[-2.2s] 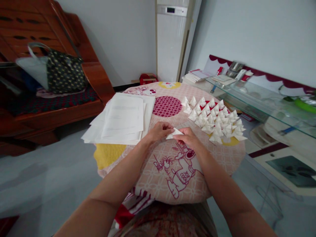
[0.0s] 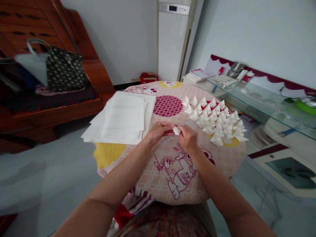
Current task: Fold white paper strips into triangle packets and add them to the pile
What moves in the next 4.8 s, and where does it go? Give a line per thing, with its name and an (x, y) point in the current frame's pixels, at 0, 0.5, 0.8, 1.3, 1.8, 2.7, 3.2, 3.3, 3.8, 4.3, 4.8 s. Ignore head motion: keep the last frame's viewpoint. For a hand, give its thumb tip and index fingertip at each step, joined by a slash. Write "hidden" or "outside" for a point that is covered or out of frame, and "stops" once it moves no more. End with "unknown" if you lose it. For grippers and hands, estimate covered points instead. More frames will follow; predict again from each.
left hand: (177, 125)/(176, 127) (178, 127)/(175, 129) (177, 127)/(174, 129) (174, 129)/(174, 130) (172, 128)/(172, 130) (176, 126)/(172, 132) (173, 125)/(169, 130) (173, 124)/(168, 129) (175, 124)/(168, 132) (175, 123)/(169, 133) (177, 127)/(170, 134)
right hand: (179, 130)/(176, 131) (180, 131)/(176, 131) (178, 130)/(176, 130) (176, 128)/(178, 133) (172, 134)/(174, 137) (175, 132)/(178, 136) (175, 132)/(178, 137) (175, 132)/(178, 137) (174, 133)/(176, 138) (174, 133)/(178, 138) (176, 131)/(179, 136)

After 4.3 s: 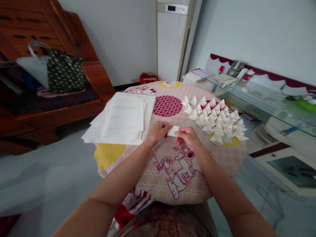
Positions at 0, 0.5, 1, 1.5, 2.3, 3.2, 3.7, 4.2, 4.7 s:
small folded white paper: (173, 131) (175, 127) (173, 133) (174, 140) (175, 139) (173, 139) (174, 140) (176, 131) (177, 132)
left hand: (175, 123)/(169, 133) (176, 127)/(169, 134) (174, 127)/(172, 127) (173, 136)/(175, 133) (171, 142)/(173, 141) (169, 137)/(168, 138) (171, 137)/(170, 139) (174, 129)/(170, 130) (175, 130)/(172, 131)
right hand: (174, 133)/(177, 138) (175, 130)/(179, 136) (174, 134)/(178, 139) (177, 139)/(179, 140) (178, 142)/(176, 142) (177, 137)/(177, 139) (177, 137)/(178, 139) (181, 128)/(181, 132) (180, 130)/(180, 133)

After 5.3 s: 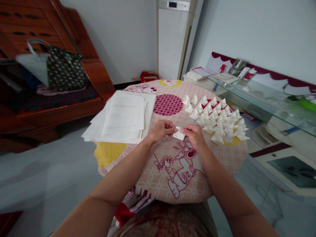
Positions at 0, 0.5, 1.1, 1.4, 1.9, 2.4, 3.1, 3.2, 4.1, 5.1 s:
left hand: (179, 131)/(174, 132) (178, 133)/(175, 135) (176, 134)/(177, 133) (177, 134)/(176, 133) (176, 129)/(174, 129) (176, 123)/(174, 128) (173, 133)/(172, 129) (172, 134)/(172, 130) (170, 133)/(174, 132) (171, 138)/(171, 139)
right hand: (179, 130)/(180, 134) (179, 129)/(179, 133) (179, 129)/(180, 132) (178, 130)/(180, 134) (177, 130)/(179, 132) (178, 132)/(177, 137) (178, 134)/(173, 134) (178, 135)/(173, 136) (184, 135)/(175, 132) (176, 140)/(174, 140)

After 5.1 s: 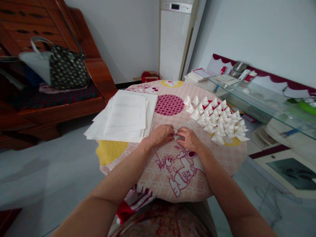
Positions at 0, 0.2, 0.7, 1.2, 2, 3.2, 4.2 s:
left hand: (172, 138)/(172, 139) (172, 138)/(171, 139) (171, 135)/(172, 136) (170, 132)/(170, 135) (169, 132)/(167, 135) (170, 132)/(166, 134) (170, 131)/(166, 131)
right hand: (177, 140)/(175, 140) (176, 140)/(175, 140) (178, 135)/(176, 138) (179, 133)/(177, 136) stops

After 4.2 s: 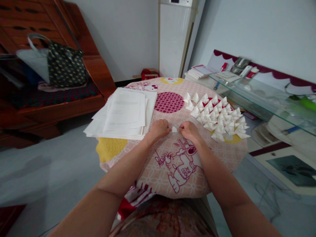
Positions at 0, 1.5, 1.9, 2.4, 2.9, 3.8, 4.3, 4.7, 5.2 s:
small folded white paper: (174, 130) (175, 129) (176, 129) (178, 127) (178, 127) (179, 127) (178, 126) (177, 123) (176, 124)
left hand: (169, 129)/(166, 128) (170, 130)/(169, 131) (175, 129)/(171, 132) (176, 129)/(174, 133) (177, 130)/(173, 133) (182, 129)/(173, 132) (180, 128)/(174, 132) (178, 121)/(173, 125) (177, 119)/(172, 123)
right hand: (179, 130)/(179, 132) (178, 131)/(179, 131) (176, 128)/(179, 133) (177, 125)/(182, 130) (177, 126)/(179, 130) (179, 126)/(183, 131) (179, 125)/(183, 132) (176, 126)/(179, 131) (179, 125)/(178, 121)

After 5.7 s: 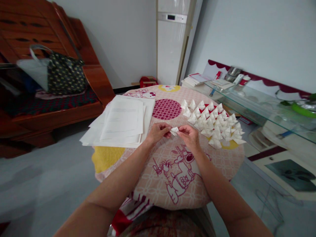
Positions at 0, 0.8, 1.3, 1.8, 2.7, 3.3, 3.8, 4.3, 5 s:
left hand: (175, 127)/(171, 130) (174, 133)/(174, 133) (172, 129)/(171, 130) (173, 130)/(172, 131) (174, 133)/(174, 131) (172, 131)/(172, 130) (171, 129)/(171, 127) (172, 130)/(172, 128) (169, 132)/(171, 128)

